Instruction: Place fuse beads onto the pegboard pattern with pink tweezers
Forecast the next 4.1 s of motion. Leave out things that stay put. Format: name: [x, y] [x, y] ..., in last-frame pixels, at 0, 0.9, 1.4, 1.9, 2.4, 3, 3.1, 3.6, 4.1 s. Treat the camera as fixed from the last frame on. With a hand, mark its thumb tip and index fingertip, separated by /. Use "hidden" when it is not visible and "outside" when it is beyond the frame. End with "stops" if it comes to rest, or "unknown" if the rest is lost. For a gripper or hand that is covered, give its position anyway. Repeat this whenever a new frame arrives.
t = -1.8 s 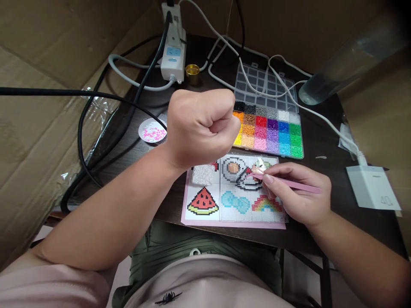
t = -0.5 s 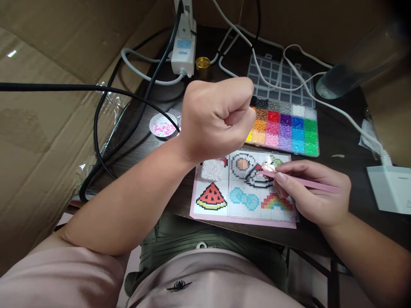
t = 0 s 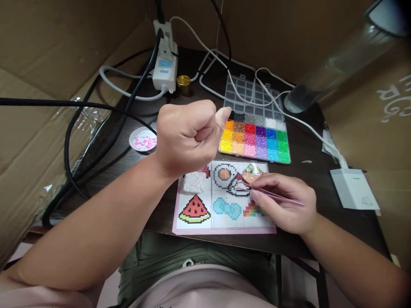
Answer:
pink tweezers: [277, 197] [275, 191] [277, 190] [279, 186] [279, 186] [278, 187] [278, 187] [278, 188] [277, 191]
left hand: [237, 114]/[186, 139] [241, 114]/[187, 141] [251, 113]/[187, 139] [248, 113]/[189, 140] [233, 108]/[189, 141] [235, 105]/[187, 142] [236, 105]/[188, 142] [240, 104]/[193, 145] [230, 107]/[185, 142]
right hand: [244, 190]/[250, 193] [248, 187]/[250, 183] [247, 187]/[253, 191] [250, 182]/[254, 180] [252, 180]/[255, 181] [251, 183]/[252, 183] [251, 183]/[252, 183] [250, 184]/[252, 182] [247, 187]/[252, 188]

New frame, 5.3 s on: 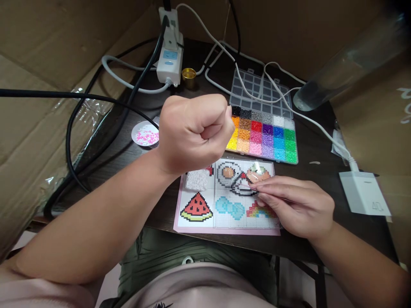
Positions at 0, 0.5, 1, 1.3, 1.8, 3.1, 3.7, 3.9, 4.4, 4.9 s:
left hand: [243, 105]/[193, 137] [238, 108]/[194, 137] [230, 105]/[196, 140] [227, 106]/[194, 140] [235, 112]/[204, 140] [229, 111]/[202, 143] [225, 110]/[209, 148] [220, 112]/[207, 147] [226, 111]/[204, 145] [225, 110]/[200, 145]

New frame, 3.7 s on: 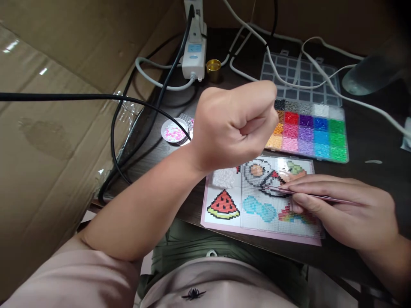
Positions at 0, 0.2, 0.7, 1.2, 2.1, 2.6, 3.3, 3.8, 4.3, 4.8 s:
pink tweezers: [310, 195] [309, 195] [318, 198] [315, 196] [316, 192] [315, 193] [318, 193] stops
left hand: [260, 98]/[240, 141] [253, 101]/[238, 141] [262, 98]/[235, 138] [261, 97]/[231, 138] [260, 104]/[224, 132] [256, 108]/[227, 134] [273, 100]/[230, 133] [263, 99]/[230, 138] [263, 99]/[232, 140] [265, 97]/[234, 138]
right hand: [284, 192]/[280, 198] [286, 192]/[282, 199] [290, 194]/[286, 202] [289, 190]/[284, 194] [289, 184]/[282, 188] [289, 185]/[283, 189] stops

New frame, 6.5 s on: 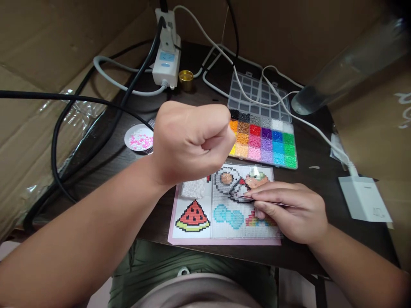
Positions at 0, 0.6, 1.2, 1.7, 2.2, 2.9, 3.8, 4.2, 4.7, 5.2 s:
pink tweezers: [270, 202] [272, 199] [271, 199] [271, 201] [271, 201] [272, 201] [268, 200] [271, 199] [272, 198] [286, 201]
left hand: [216, 127]/[192, 153] [216, 128]/[192, 151] [215, 125]/[192, 149] [213, 126]/[191, 149] [227, 118]/[190, 144] [223, 121]/[192, 149] [216, 126]/[192, 150] [218, 122]/[194, 148] [220, 120]/[190, 147] [218, 114]/[195, 150]
right hand: [250, 200]/[243, 202] [254, 194]/[245, 198] [253, 196]/[244, 200] [252, 199]/[244, 204] [251, 199]/[244, 204] [251, 199]/[244, 202] [247, 198]/[242, 203] [248, 197]/[244, 200] [252, 196]/[248, 199] [267, 197]/[261, 196]

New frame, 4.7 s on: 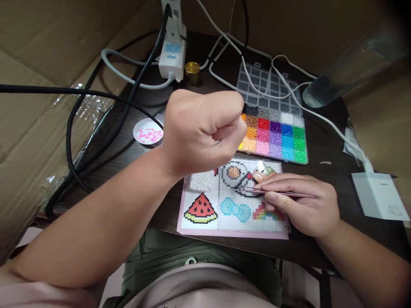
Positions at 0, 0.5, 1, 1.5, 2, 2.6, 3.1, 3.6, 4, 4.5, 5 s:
pink tweezers: [281, 192] [296, 195] [298, 197] [290, 200] [289, 201] [290, 199] [286, 195] [281, 194] stops
left hand: [230, 111]/[200, 138] [227, 105]/[204, 141] [236, 105]/[209, 145] [230, 106]/[212, 144] [235, 105]/[212, 139] [237, 103]/[213, 143] [228, 113]/[204, 143] [229, 115]/[203, 138] [233, 113]/[203, 137] [234, 113]/[204, 136] [244, 114]/[208, 134]
right hand: [259, 190]/[255, 192] [276, 191]/[270, 189] [274, 193]/[273, 194] [260, 195]/[261, 195] [262, 199]/[262, 201] [262, 195]/[263, 201] [259, 192]/[258, 198] [255, 192]/[253, 199] [260, 189]/[259, 195] stops

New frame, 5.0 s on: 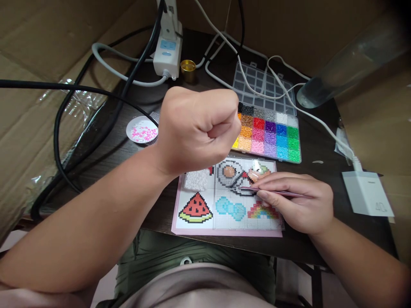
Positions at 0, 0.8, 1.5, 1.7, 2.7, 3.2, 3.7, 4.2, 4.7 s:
pink tweezers: [276, 192] [277, 192] [269, 192] [268, 192] [273, 193] [272, 194] [267, 193] stops
left hand: [239, 113]/[203, 133] [241, 107]/[200, 133] [228, 113]/[196, 139] [224, 112]/[197, 139] [227, 113]/[196, 139] stops
right hand: [252, 189]/[253, 197] [255, 188]/[254, 197] [245, 189]/[243, 197] [244, 190]/[243, 197] [251, 190]/[251, 201] [250, 190]/[251, 199] [244, 191]/[244, 199] stops

